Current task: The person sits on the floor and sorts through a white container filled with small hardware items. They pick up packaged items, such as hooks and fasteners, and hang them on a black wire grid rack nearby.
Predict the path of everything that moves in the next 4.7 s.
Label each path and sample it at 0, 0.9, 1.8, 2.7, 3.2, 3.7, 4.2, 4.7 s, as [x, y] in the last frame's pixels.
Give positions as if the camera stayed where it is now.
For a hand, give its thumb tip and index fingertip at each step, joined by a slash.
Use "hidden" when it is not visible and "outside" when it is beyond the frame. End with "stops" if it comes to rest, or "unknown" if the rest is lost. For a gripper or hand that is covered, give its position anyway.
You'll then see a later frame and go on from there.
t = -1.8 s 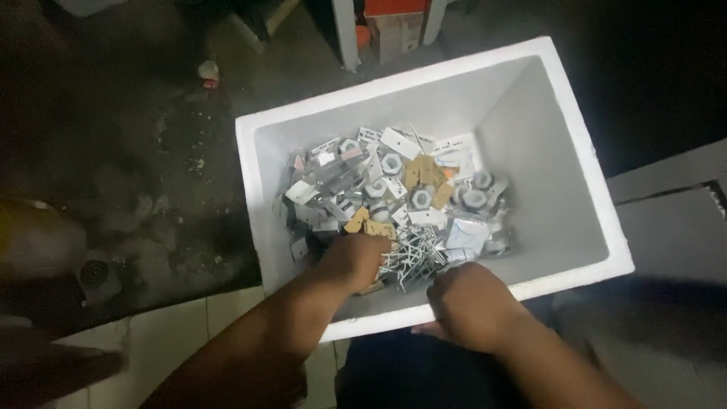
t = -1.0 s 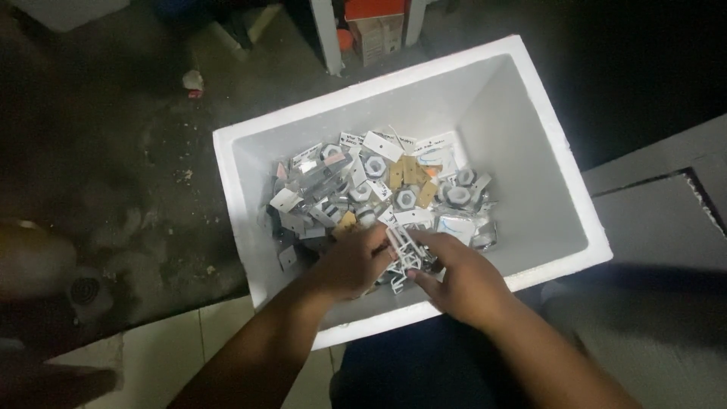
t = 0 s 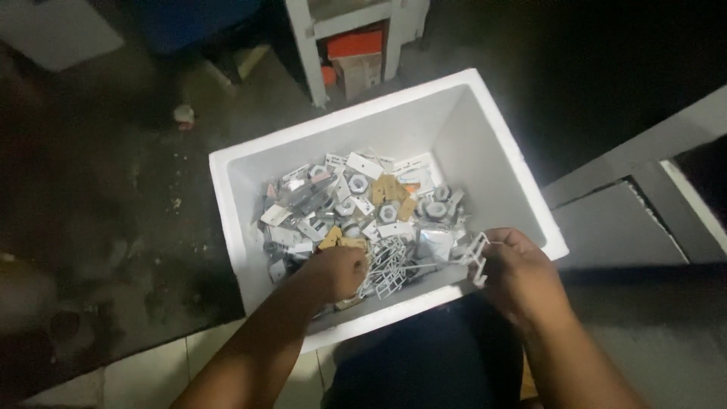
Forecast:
white wire display hook: [463, 258] [568, 243] hidden hidden hidden hidden hidden hidden
tangled bunch of white wire hooks: [387, 267] [422, 289] hidden hidden hidden hidden hidden hidden
left hand: [363, 270]/[358, 276] [517, 299]/[533, 303] outside unknown
right hand: [485, 249]/[478, 238] [537, 302]/[537, 276] unknown

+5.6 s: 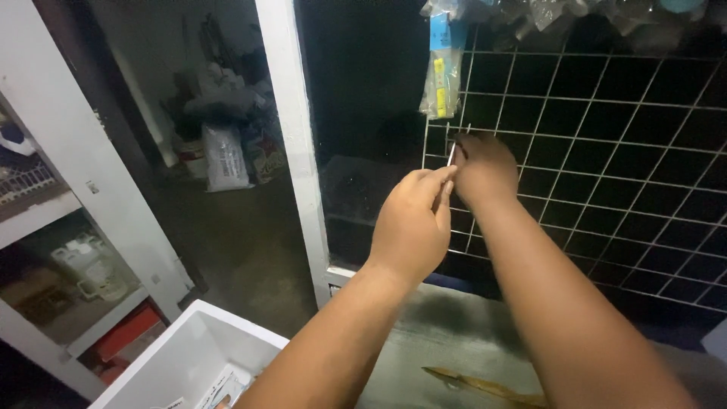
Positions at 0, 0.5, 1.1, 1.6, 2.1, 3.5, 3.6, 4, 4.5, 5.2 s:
white wire display hook: [452, 152] [446, 154] [437, 148] [431, 156] [437, 149] [434, 146] [434, 145] [434, 155] [434, 155] hidden
left hand: [447, 183]/[453, 170] [441, 185]/[448, 172] [432, 185]/[439, 171] [426, 180]/[429, 176] [427, 178]/[434, 165] [425, 179]/[425, 155] [426, 184]/[424, 155] [422, 205]/[413, 171] [365, 366]/[364, 352] outside
right hand: [459, 145]/[460, 148] [454, 148]/[458, 149] [444, 144]/[448, 146] [437, 157]/[443, 158] [450, 148]/[451, 155] [443, 159]/[449, 148] [442, 162]/[451, 150] [434, 181]/[445, 156] [369, 358]/[380, 351] outside

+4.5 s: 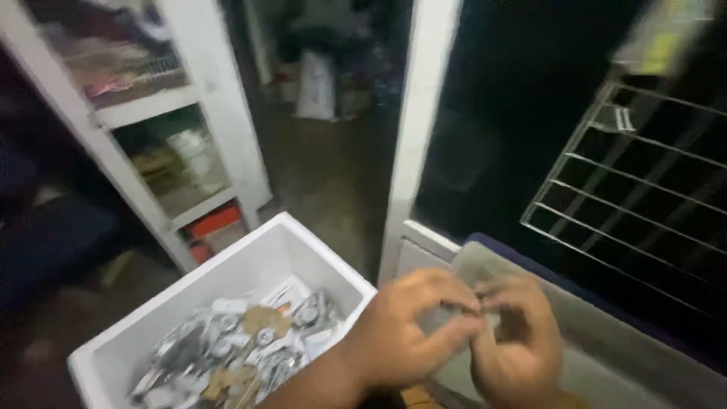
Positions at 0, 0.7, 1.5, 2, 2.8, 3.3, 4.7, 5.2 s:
clear hardware packet with white header and pink label: hidden hidden [162, 343] [189, 370] [225, 365] [252, 333] [363, 311] [516, 275]
left hand: [475, 324]/[476, 309] [229, 378]/[237, 375] [189, 372]/[172, 361] [207, 350]/[195, 358] [257, 375]/[255, 356] [277, 347]/[268, 326] [368, 315]/[384, 294] [486, 254]/[495, 258]
right hand: [474, 316]/[483, 313] [278, 383]/[271, 377] [284, 382]/[289, 380] [280, 374]/[281, 361] [267, 383]/[262, 368] [285, 348]/[293, 339] [410, 279]/[408, 265] [526, 258]/[518, 262]

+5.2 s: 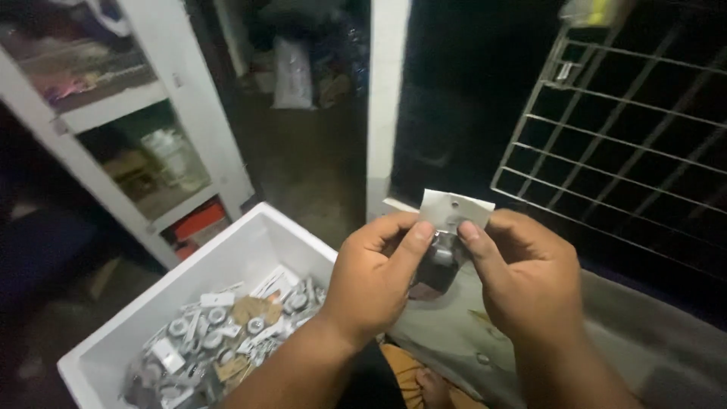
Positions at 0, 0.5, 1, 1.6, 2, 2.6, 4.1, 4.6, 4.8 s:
clear hardware packet with white header and pink label: [443, 242] [528, 161] [530, 147] [550, 110] [546, 111] [544, 104] stops
clear hardware packet with white header and pink label: hidden hidden hidden hidden hidden hidden [198, 389] [197, 380] [222, 376]
left hand: [427, 227]/[440, 231] [529, 115]/[534, 128] [528, 99]/[531, 111] [548, 137]/[543, 100] [530, 153]/[531, 113] [504, 226]/[508, 222] outside/[200, 404] [196, 389]/[209, 374] [199, 385]/[211, 359]
right hand: [466, 227]/[461, 232] [573, 121]/[562, 141] [568, 97]/[564, 114] [561, 89]/[568, 102] [571, 99]/[574, 105] [513, 223]/[517, 219] [261, 374]/[259, 367] [265, 373]/[259, 363] [256, 381]/[245, 358]

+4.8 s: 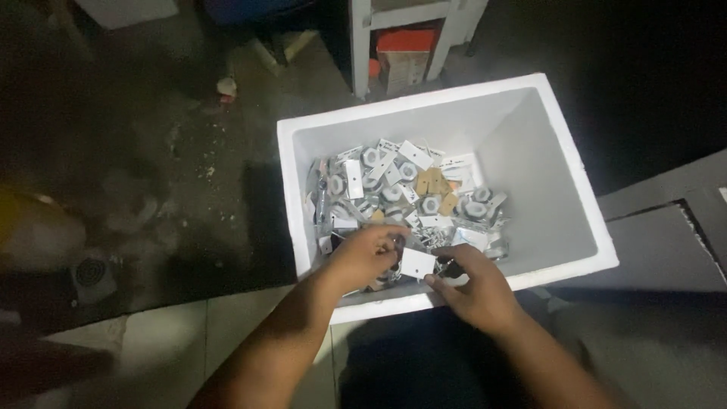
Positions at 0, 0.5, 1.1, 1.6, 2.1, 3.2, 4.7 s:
clear hardware packet with white header and pink label: [409, 256] [455, 259] [587, 333] outside outside hidden hidden
left hand: [396, 256]/[410, 233] [438, 265]/[427, 248] [560, 277]/[556, 275] [705, 400]/[696, 358] outside outside unknown
right hand: [432, 282]/[432, 251] [469, 256]/[459, 259] [601, 287]/[570, 266] outside/[726, 368] outside outside unknown

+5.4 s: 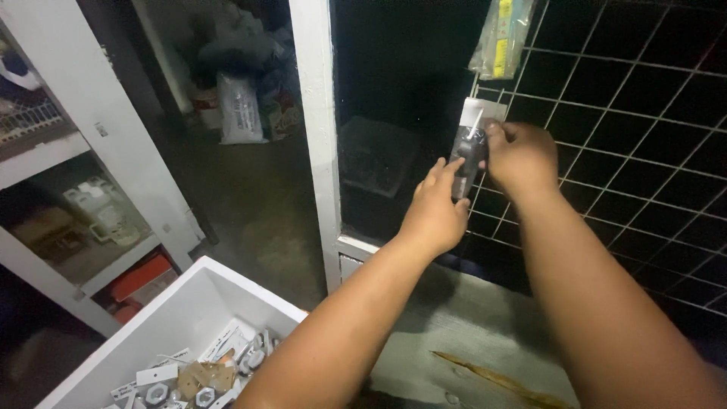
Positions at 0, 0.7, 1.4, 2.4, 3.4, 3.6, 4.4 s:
clear hardware packet with white header and pink label: [468, 148] [459, 159] hidden hidden hidden hidden hidden
left hand: [462, 202]/[458, 162] [428, 304]/[433, 297] outside outside outside outside outside
right hand: [486, 134]/[487, 148] [442, 300]/[442, 295] outside outside outside outside outside

